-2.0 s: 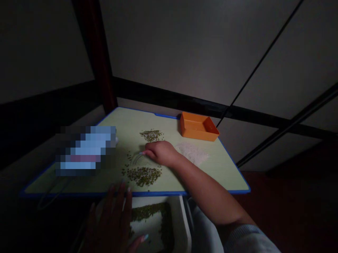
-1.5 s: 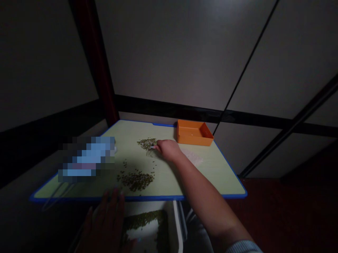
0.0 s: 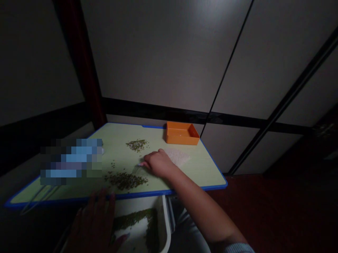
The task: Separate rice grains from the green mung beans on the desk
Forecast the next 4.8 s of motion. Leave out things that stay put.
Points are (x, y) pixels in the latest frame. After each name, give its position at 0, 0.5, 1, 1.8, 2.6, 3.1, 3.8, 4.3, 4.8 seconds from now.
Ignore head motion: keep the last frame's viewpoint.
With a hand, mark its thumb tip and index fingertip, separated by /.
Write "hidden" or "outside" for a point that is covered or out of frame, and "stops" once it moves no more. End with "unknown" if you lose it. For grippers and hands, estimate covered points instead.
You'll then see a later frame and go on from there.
small clear plastic scraper: (137, 169) (157, 173) (155, 178) (151, 180) (137, 178) (137, 179) (157, 178) (156, 175) (158, 175)
left hand: (120, 228)/(112, 199) (120, 228)/(114, 198) (121, 229)/(116, 197) (121, 226)/(115, 196) (118, 223)/(105, 194) (115, 224)/(104, 196) (117, 231)/(118, 203) unknown
right hand: (140, 164)/(146, 164) (164, 167)/(166, 171) (161, 171)/(163, 176) (155, 176)/(159, 181) (140, 175)/(146, 177) (142, 176)/(145, 182) (168, 173)/(163, 179) stops

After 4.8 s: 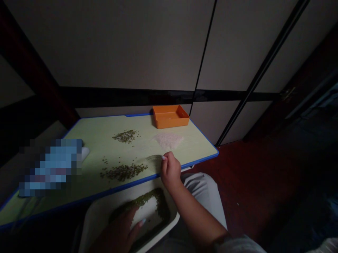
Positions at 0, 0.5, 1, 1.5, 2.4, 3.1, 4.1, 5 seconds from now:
small clear plastic scraper: (155, 160) (158, 159) (155, 161) (161, 149) (155, 147) (148, 153) (150, 162) (154, 156)
left hand: (135, 222)/(141, 210) (141, 224)/(142, 214) (140, 225)/(143, 213) (140, 226)/(140, 215) (140, 225)/(140, 215) (138, 225)/(139, 217) (138, 225)/(139, 217) (137, 227)/(137, 219)
right hand: (163, 157)/(160, 162) (168, 154)/(163, 161) (159, 155)/(163, 160) (167, 144)/(170, 147) (159, 143)/(165, 145) (150, 147)/(156, 146) (151, 156)/(157, 158) (159, 149)/(163, 154)

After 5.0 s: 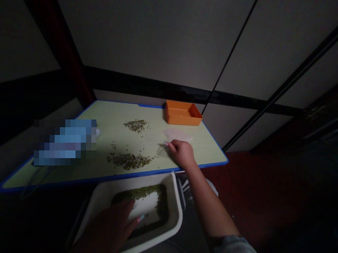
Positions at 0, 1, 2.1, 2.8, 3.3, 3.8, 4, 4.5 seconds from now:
small clear plastic scraper: (162, 150) (157, 150) (158, 152) (158, 153) (156, 152) (155, 154) (155, 155) (152, 156)
right hand: (168, 144)/(170, 150) (161, 144)/(166, 148) (162, 146)/(167, 152) (162, 146)/(166, 152) (161, 145)/(166, 151) (158, 147)/(164, 152) (158, 149)/(164, 154) (155, 151)/(162, 155)

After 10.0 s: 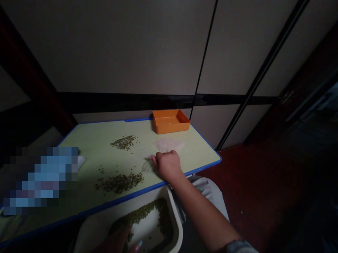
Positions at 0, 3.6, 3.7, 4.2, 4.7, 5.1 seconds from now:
small clear plastic scraper: (147, 164) (130, 169) (134, 171) (146, 169) (157, 165) (155, 169)
right hand: (150, 158)/(158, 161) (133, 167)/(143, 162) (138, 171)/(147, 165) (151, 168)/(161, 163) (161, 161)/(160, 163) (157, 164)/(158, 167)

